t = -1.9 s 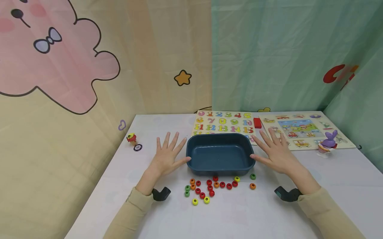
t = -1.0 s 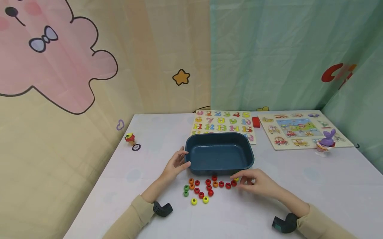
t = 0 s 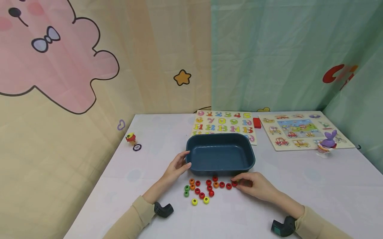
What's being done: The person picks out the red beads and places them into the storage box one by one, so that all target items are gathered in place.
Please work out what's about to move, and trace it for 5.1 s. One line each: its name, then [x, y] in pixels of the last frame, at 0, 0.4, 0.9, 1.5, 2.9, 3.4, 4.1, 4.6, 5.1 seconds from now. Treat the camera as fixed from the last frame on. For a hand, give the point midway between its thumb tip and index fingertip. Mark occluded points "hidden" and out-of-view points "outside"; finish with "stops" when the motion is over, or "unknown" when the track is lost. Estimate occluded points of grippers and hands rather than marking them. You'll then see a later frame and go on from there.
red bead: [234, 184] [234, 184] [225, 174] [199, 145] [199, 152] stops
red bead: [229, 186] [229, 186] [229, 186] [229, 186] [229, 186] [229, 186] [228, 187] [229, 189] [224, 176]
right hand: [234, 186] [234, 187] [225, 178] [197, 146] [219, 163] [230, 190] [230, 189] [227, 191] [223, 180]

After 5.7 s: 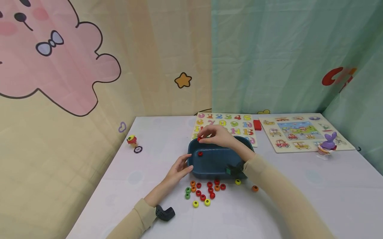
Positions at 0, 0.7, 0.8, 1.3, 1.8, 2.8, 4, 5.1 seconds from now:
red bead: [200, 139] [204, 152] stops
red bead: [223, 187] [223, 187] [223, 187] [223, 187] [223, 187] [223, 187] [221, 190] [204, 146]
right hand: [198, 140] [201, 152] [201, 152] [207, 144] [219, 176] [223, 189] [220, 192] [202, 146]

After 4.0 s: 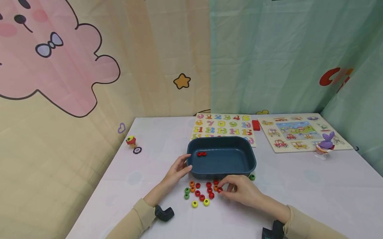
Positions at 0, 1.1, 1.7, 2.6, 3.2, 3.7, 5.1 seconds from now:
red bead: [220, 190] [203, 146] [208, 153] stops
right hand: [219, 192] [201, 147] [205, 152] [213, 149] [215, 187] [216, 187] [218, 184]

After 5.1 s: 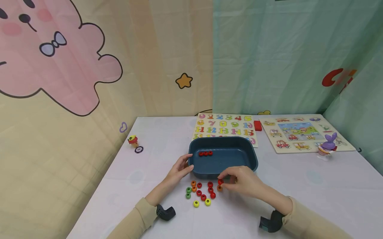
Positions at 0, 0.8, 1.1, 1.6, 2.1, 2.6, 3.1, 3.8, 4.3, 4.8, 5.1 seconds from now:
red bead: [220, 181] [213, 149] [215, 151] stops
red bead: [213, 195] [213, 195] [213, 195] [213, 195] [213, 195] [213, 195] [214, 197] [216, 190] [218, 152] stops
right hand: [220, 184] [212, 150] [213, 152] [212, 148] [214, 174] [211, 195] [210, 201] [213, 192] [216, 154] stops

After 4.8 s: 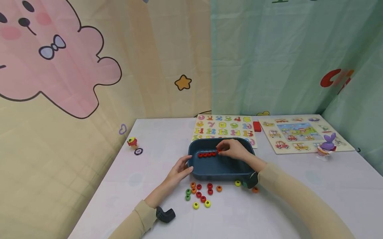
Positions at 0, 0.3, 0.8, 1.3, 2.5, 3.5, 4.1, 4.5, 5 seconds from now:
red bead: [210, 192] [210, 192] [210, 192] [210, 192] [211, 191] [211, 187] [199, 158] [198, 163] [199, 167]
right hand: [217, 151] [217, 152] [217, 154] [219, 152] [208, 196] [208, 189] [197, 158] [195, 163] [195, 165]

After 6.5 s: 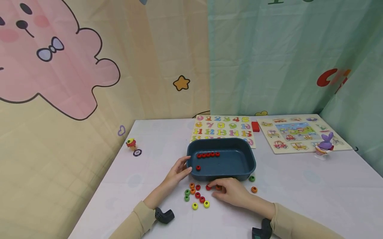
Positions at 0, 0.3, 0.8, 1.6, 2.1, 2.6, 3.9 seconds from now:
red bead: [208, 187] [208, 189] [206, 192] [203, 193] [204, 161] [204, 166] [204, 167]
right hand: [209, 193] [207, 195] [207, 197] [200, 195] [200, 162] [200, 166] [201, 183]

